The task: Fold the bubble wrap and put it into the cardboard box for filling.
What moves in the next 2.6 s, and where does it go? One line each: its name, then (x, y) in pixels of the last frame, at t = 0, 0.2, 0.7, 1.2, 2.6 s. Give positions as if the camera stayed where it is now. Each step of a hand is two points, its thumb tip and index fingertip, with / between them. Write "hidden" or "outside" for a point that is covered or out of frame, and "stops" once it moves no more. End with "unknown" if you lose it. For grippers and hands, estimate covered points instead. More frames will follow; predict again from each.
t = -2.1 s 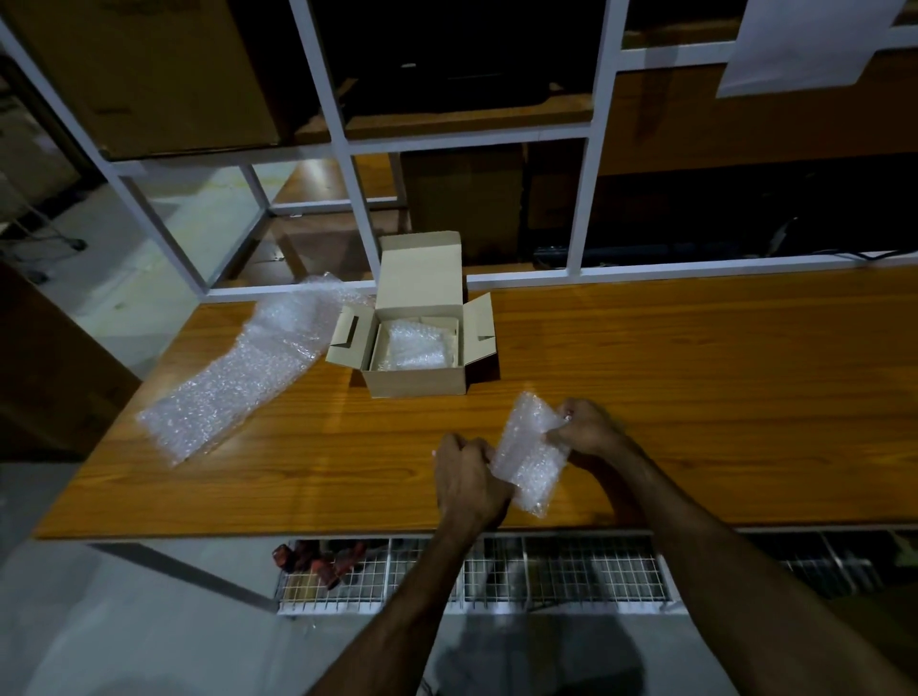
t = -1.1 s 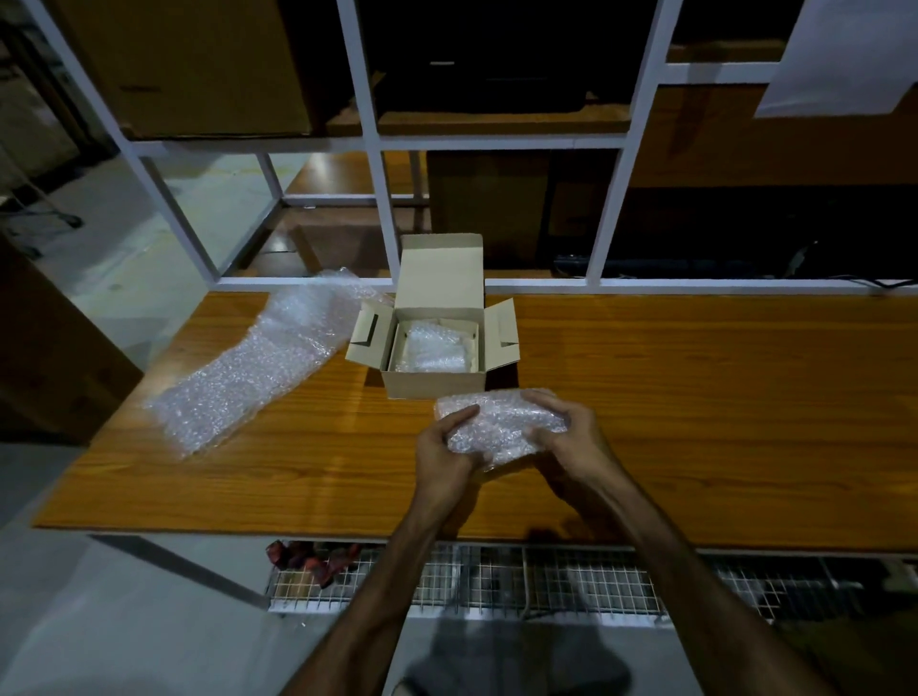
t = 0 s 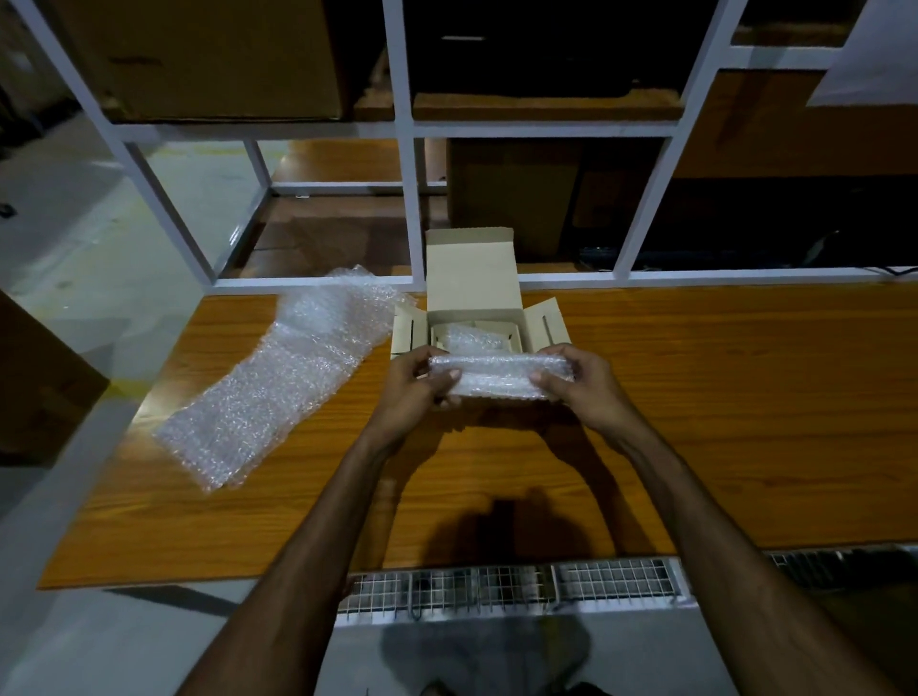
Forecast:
clear bubble wrap sheet: (501, 376) (499, 363) (496, 316) (478, 319) (475, 323)
left hand: (453, 373)/(453, 372) (453, 360)/(449, 358) (459, 311)/(456, 311) (440, 319)/(444, 312) (456, 348)/(457, 322)
right hand: (534, 372)/(533, 362) (532, 358)/(534, 349) (525, 322)/(528, 312) (511, 318)/(509, 316) (502, 334)/(489, 323)

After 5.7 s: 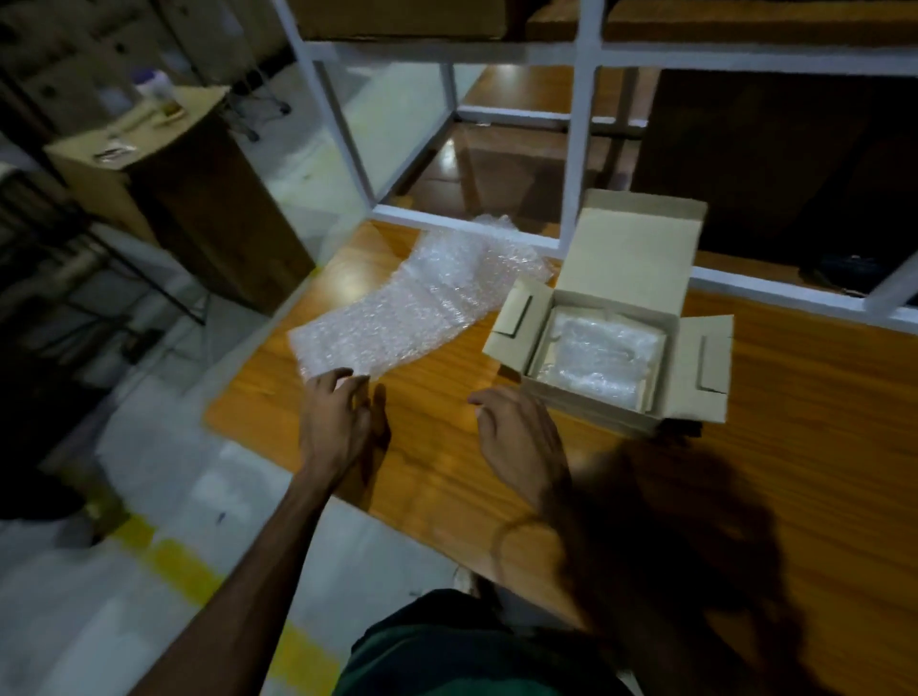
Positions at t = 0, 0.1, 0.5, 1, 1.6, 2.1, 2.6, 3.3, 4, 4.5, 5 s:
clear bubble wrap sheet: (419, 306) (419, 306) (405, 311) (361, 328) (330, 356) (352, 436) (495, 506) (511, 506) (513, 506) (512, 503) (509, 514)
right hand: (484, 406)/(469, 394) (461, 405)/(448, 395) (446, 411)/(438, 395) (372, 403)/(395, 340) (384, 391)/(416, 337) (465, 472)/(495, 424) (647, 611)/(695, 549) (523, 489)/(538, 451) (621, 517)/(680, 489) (656, 582)/(683, 554) (640, 602)/(672, 579)

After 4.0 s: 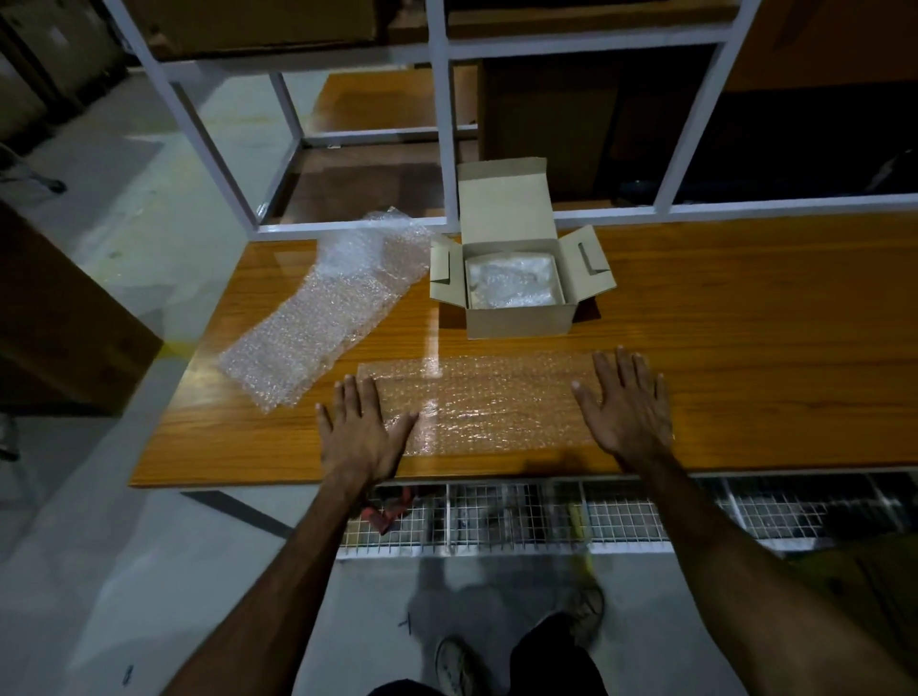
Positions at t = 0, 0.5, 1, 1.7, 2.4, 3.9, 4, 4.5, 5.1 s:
clear bubble wrap sheet: (502, 405) (500, 404) (504, 406) (555, 390) (570, 394) (575, 399) (576, 400) (611, 379) (612, 396)
left hand: (412, 405)/(362, 372) (390, 410)/(367, 427) (408, 379)/(393, 383) (605, 405)/(611, 385) (520, 420)/(510, 401) (515, 415)/(509, 408) (521, 414)/(517, 400) (633, 409)/(645, 391) (598, 419)/(566, 408)
right hand: (578, 379)/(603, 350) (616, 419)/(623, 392) (613, 433)/(623, 415) (661, 435)/(647, 415) (647, 418)/(651, 422) (638, 415)/(643, 405) (643, 420)/(640, 409) (644, 419)/(645, 417) (640, 405)/(650, 392)

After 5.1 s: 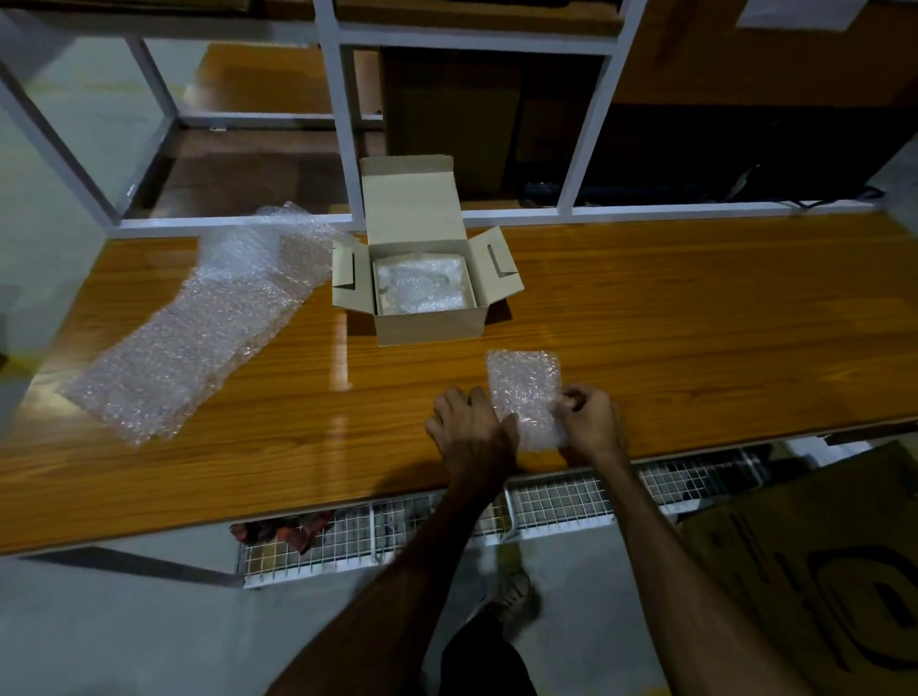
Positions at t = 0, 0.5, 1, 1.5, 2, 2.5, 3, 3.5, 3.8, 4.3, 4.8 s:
clear bubble wrap sheet: (525, 397) (514, 397) (452, 377) (436, 370) (430, 364) (451, 311) (445, 285) (435, 296) (436, 302) (436, 303) (441, 309)
left hand: (512, 421)/(481, 413) (482, 386)/(481, 378) (395, 380)/(373, 349) (421, 405)/(409, 361) (396, 372)/(393, 352) (409, 316)/(402, 311) (392, 290)/(398, 287) (369, 301)/(389, 290) (378, 304)/(397, 300) (398, 309)/(398, 303) (420, 311)/(421, 316)
right hand: (551, 403)/(560, 389) (528, 378)/(556, 316) (500, 350)/(509, 355) (466, 366)/(459, 340) (461, 370)/(452, 349) (491, 306)/(491, 301) (488, 276)/(483, 275) (475, 290)/(461, 286) (470, 290)/(455, 291) (458, 296)/(479, 305) (459, 302)/(443, 301)

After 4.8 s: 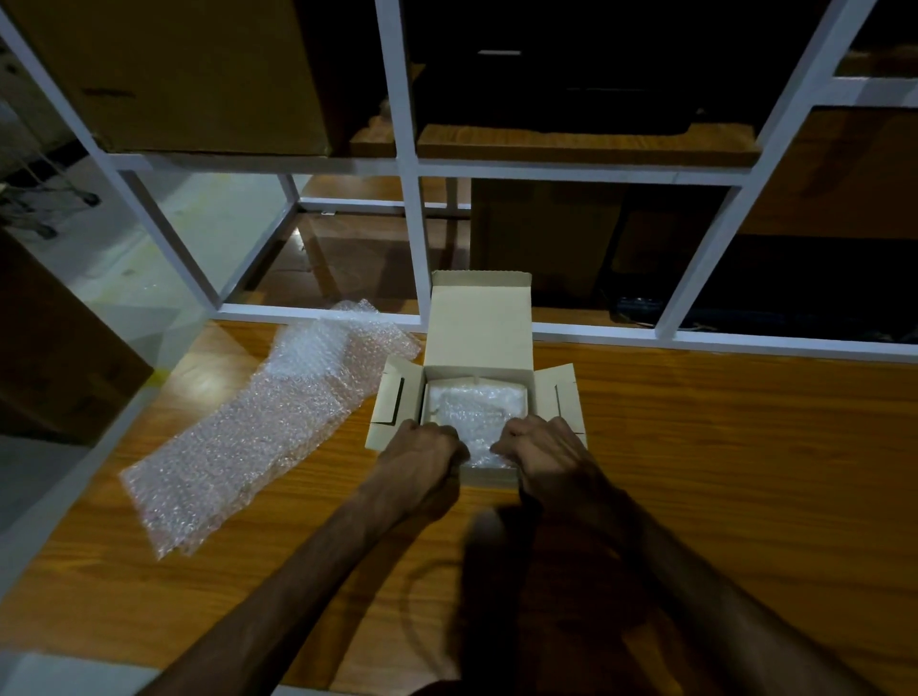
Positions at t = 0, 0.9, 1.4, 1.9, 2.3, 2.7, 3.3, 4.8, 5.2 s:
left hand: (457, 464)/(460, 465) (465, 444)/(456, 451) (473, 454)/(461, 426) (435, 441)/(433, 435) (432, 442)/(436, 437) (452, 431)/(455, 394) (450, 426)/(450, 403) (147, 515)/(149, 531) (127, 519)/(140, 509)
right hand: (507, 455)/(490, 447) (500, 457)/(502, 444) (491, 457)/(501, 435) (513, 441)/(516, 455) (501, 434)/(506, 448) (500, 458)/(489, 431) (492, 453)/(484, 440) (346, 572)/(364, 529) (222, 540)/(272, 463)

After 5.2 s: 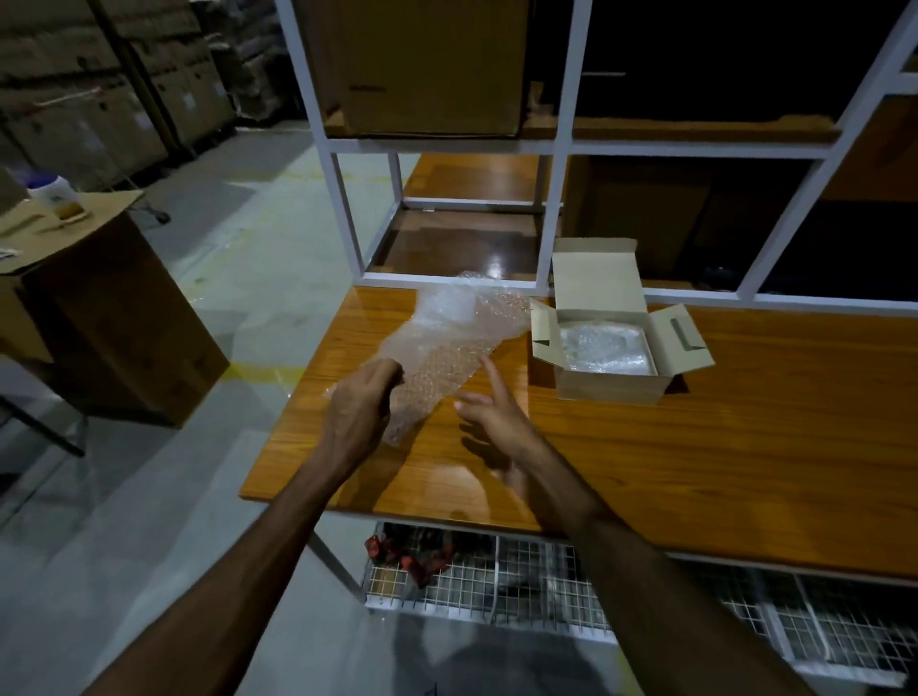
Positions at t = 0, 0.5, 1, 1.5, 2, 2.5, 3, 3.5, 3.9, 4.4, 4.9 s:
clear bubble wrap sheet: (442, 352) (427, 386) (505, 431) (564, 459) (568, 460) (576, 464) (633, 460) (648, 466) (643, 469) (679, 467) (696, 465)
left hand: (382, 387)/(394, 378) (326, 477)/(337, 468) (375, 482)/(385, 462) (450, 507)/(447, 486) (453, 473)/(413, 478) (486, 443)/(485, 448) (727, 501)/(717, 506) (651, 469)/(633, 466) (610, 481)/(576, 456) (662, 445)/(656, 448) (768, 525)/(739, 492)
right hand: (457, 401)/(482, 353) (456, 368)/(452, 357) (595, 445)/(625, 411) (702, 499)/(721, 466) (692, 506)/(687, 479) (693, 510)/(685, 481) (736, 476)/(713, 469) (717, 498)/(712, 462) (721, 495)/(717, 498) (752, 517)/(719, 485) (780, 510)/(756, 492)

